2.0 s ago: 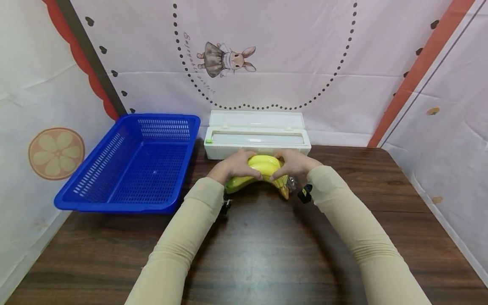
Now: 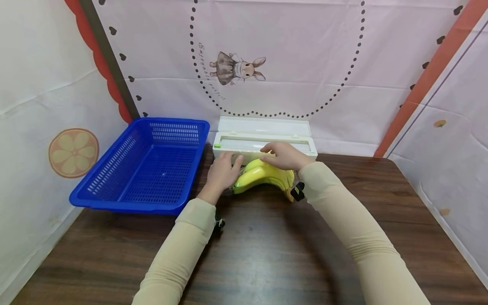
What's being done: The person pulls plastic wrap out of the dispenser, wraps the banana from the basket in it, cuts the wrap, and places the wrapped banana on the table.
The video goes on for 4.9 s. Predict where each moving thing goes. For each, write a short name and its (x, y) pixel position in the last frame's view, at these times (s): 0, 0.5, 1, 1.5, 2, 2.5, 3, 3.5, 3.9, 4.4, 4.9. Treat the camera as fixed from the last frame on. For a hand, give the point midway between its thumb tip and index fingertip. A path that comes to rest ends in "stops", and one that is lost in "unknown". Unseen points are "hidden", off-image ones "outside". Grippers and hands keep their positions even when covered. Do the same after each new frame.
left hand: (236, 154) (219, 155) (214, 151) stops
right hand: (257, 155) (244, 153) (232, 152) (226, 150) (219, 147) (214, 153) (216, 154) (218, 156) (219, 153) (222, 155) (224, 153)

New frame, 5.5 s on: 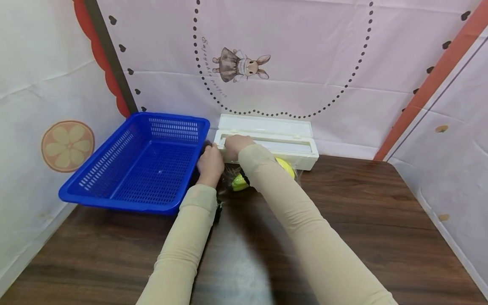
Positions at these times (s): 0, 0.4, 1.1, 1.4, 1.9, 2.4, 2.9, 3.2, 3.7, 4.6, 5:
right hand: (224, 153) (223, 151) (229, 152) (230, 151) (231, 152) (232, 152) (235, 152) (236, 152) (239, 151) (243, 151) (245, 151)

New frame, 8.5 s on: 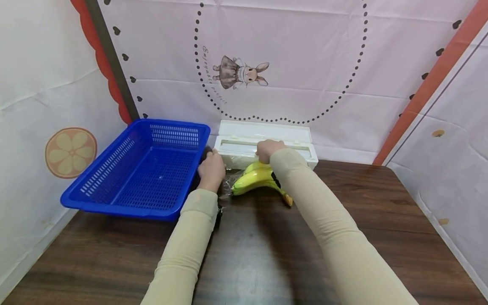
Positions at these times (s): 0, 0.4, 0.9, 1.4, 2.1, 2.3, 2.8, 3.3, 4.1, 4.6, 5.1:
right hand: (257, 156) (257, 156) (258, 156) (258, 156) (260, 157) (261, 156) (262, 157) (264, 157) (267, 156) (269, 156) (271, 155)

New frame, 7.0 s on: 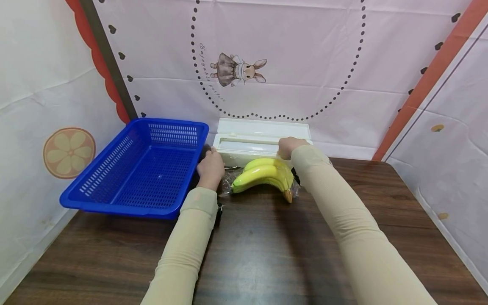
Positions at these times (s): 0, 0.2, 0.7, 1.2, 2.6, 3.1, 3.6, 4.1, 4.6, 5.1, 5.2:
right hand: (279, 155) (279, 154) (281, 154) (283, 153) (288, 153) (289, 153) (290, 153) (294, 155) (298, 155) stops

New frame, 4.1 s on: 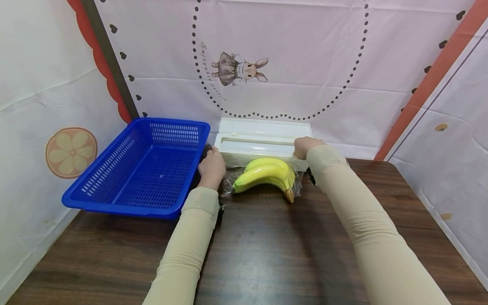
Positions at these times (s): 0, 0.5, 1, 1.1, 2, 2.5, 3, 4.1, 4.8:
right hand: (295, 155) (299, 155) (302, 155) (303, 155) (311, 154) (312, 154) (316, 156) (305, 157) (305, 158)

